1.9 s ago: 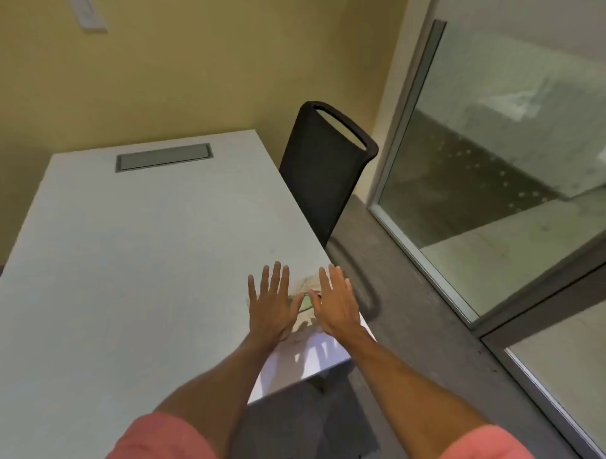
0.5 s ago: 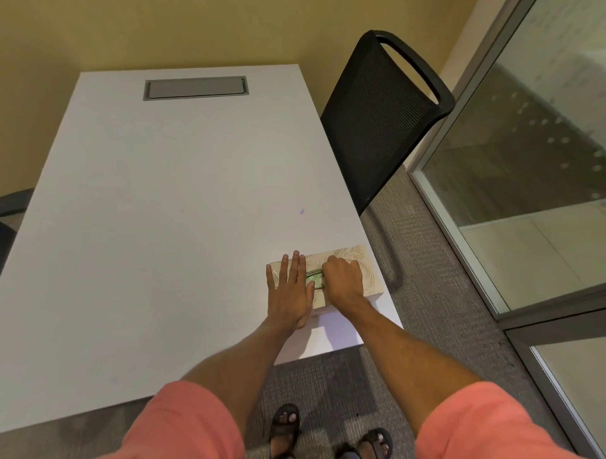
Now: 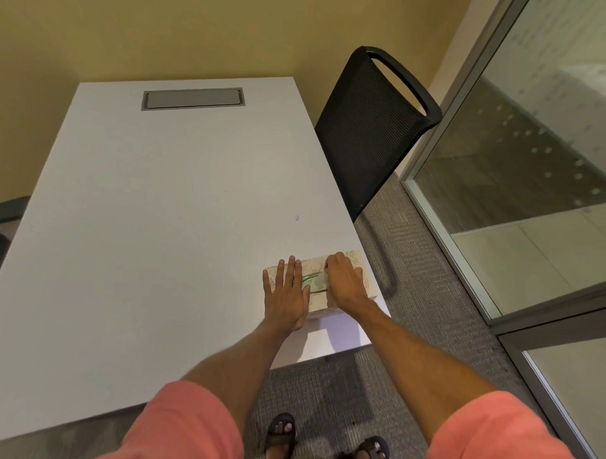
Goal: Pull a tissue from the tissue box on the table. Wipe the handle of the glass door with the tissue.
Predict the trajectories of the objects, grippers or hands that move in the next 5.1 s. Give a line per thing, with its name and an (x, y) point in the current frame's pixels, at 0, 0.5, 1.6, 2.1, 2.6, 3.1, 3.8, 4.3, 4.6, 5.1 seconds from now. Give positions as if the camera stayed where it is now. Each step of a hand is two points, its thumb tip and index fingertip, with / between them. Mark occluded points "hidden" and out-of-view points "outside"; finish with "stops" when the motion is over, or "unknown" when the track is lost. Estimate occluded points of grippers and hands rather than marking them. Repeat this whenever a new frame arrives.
white tissue: (322, 278) (329, 264) (590, 300) outside outside outside outside outside outside outside
left hand: (305, 285)/(295, 259) (307, 284)/(297, 259) (587, 289)/(592, 293) outside outside outside outside outside outside outside
right hand: (335, 281)/(326, 266) (347, 246)/(341, 249) outside outside outside outside outside outside outside outside

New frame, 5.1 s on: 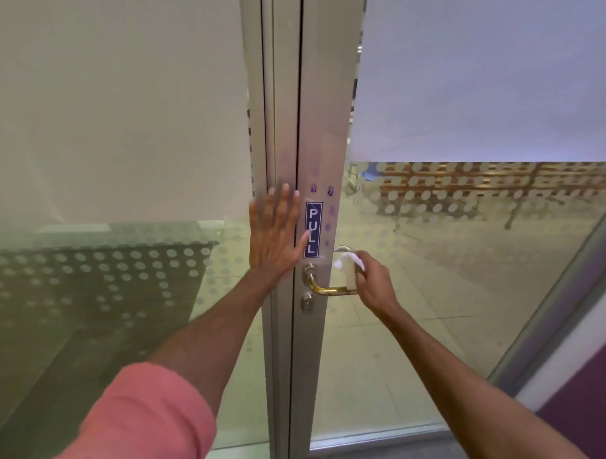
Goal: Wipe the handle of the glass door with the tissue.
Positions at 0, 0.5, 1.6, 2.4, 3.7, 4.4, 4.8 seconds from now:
white tissue: (348, 266) (343, 273) (345, 290) (344, 288) (345, 290) (331, 293) (352, 290)
left hand: (309, 229)/(290, 190) (312, 207)/(289, 172) (312, 208)/(290, 174) stops
right hand: (361, 268)/(347, 255) (350, 282)/(343, 264) (315, 322)/(315, 280) (338, 305)/(327, 281) (316, 305)/(318, 282) (337, 295)/(331, 287) (358, 286)/(350, 277)

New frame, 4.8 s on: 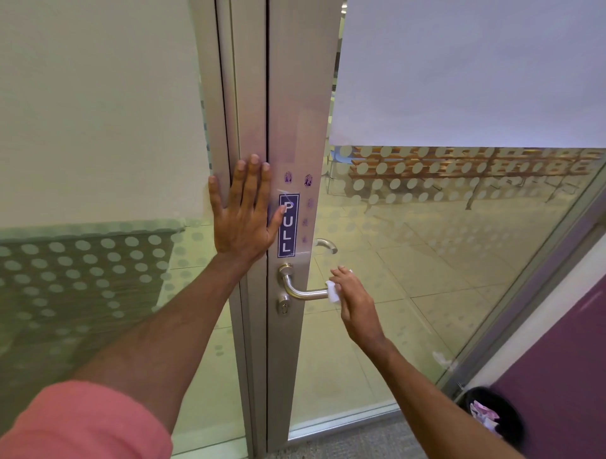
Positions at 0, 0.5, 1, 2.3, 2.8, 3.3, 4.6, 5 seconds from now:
white tissue: (333, 291) (344, 287) (308, 296) (335, 295) (341, 281) (346, 263) (296, 269) (294, 271)
right hand: (339, 286)/(330, 276) (353, 279)/(343, 275) (321, 291)/(315, 283) (336, 296)/(344, 279) (344, 271)/(343, 268) (351, 251)/(339, 248) (280, 315)/(282, 273) (285, 294)/(282, 266)

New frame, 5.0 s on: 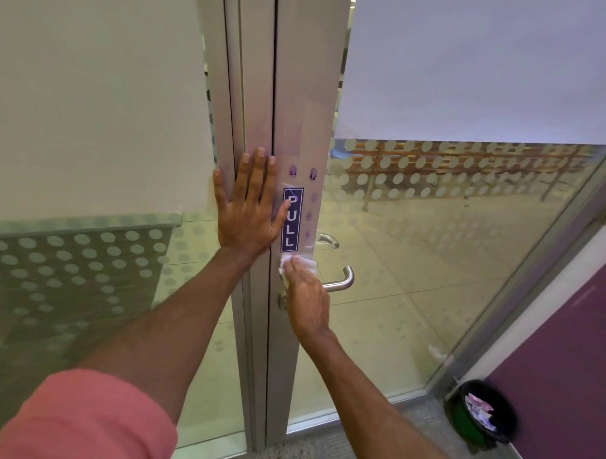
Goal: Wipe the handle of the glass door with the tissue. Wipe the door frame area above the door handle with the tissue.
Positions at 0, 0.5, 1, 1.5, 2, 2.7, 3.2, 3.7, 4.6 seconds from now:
white tissue: (296, 265) (292, 261) (291, 274) (292, 271) (293, 277) (330, 275) (360, 326) (313, 375) (296, 354)
left hand: (289, 197)/(265, 155) (288, 198)/(267, 158) (289, 199)/(268, 157) (290, 199)/(268, 158) (288, 196)/(265, 155) (287, 196)/(265, 154) (311, 318)/(302, 296) (310, 378)/(319, 379) (268, 326)/(266, 325)
right hand: (287, 289)/(284, 260) (283, 305)/(278, 270) (290, 311)/(286, 280) (288, 307)/(286, 276) (297, 310)/(289, 280) (340, 304)/(322, 278) (364, 335)/(366, 321) (324, 374)/(322, 362) (301, 344)/(283, 337)

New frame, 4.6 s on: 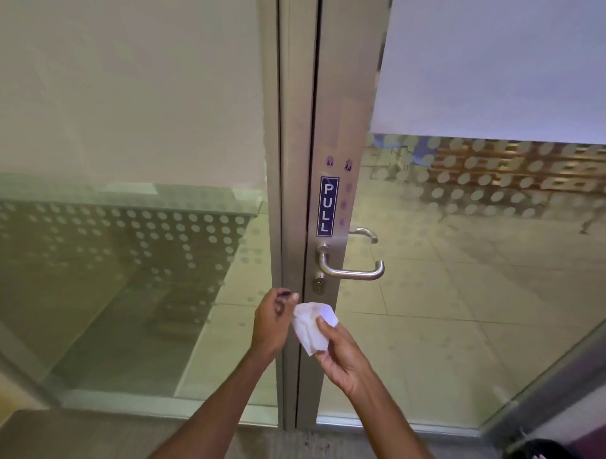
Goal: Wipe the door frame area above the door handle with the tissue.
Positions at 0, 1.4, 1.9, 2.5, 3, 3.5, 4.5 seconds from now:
white tissue: (313, 326) (336, 173) (339, 175) (329, 186) (330, 199) (336, 207) (339, 194)
left hand: (294, 297)/(293, 296) (304, 155)/(288, 116) stops
right hand: (318, 316)/(306, 309) (338, 198)/(338, 163) (338, 194)/(343, 165) (335, 214)/(329, 178) (335, 225)/(322, 190) (349, 224)/(333, 197) (351, 214)/(336, 194)

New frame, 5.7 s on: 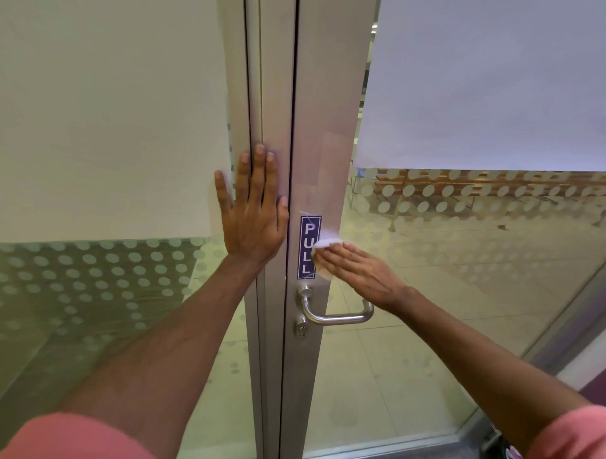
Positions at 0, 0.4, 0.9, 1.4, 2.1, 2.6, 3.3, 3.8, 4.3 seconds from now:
white tissue: (325, 256) (326, 247) (322, 203) (322, 237) (313, 196) (319, 220) (330, 155) (311, 263) (307, 216)
right hand: (349, 278)/(321, 259) (346, 266)/(321, 250) (339, 224)/(316, 204) (333, 253)/(319, 227) (323, 223)/(312, 192) (333, 231)/(316, 208) (346, 186)/(328, 155) (335, 283)/(305, 271) (320, 239)/(299, 219)

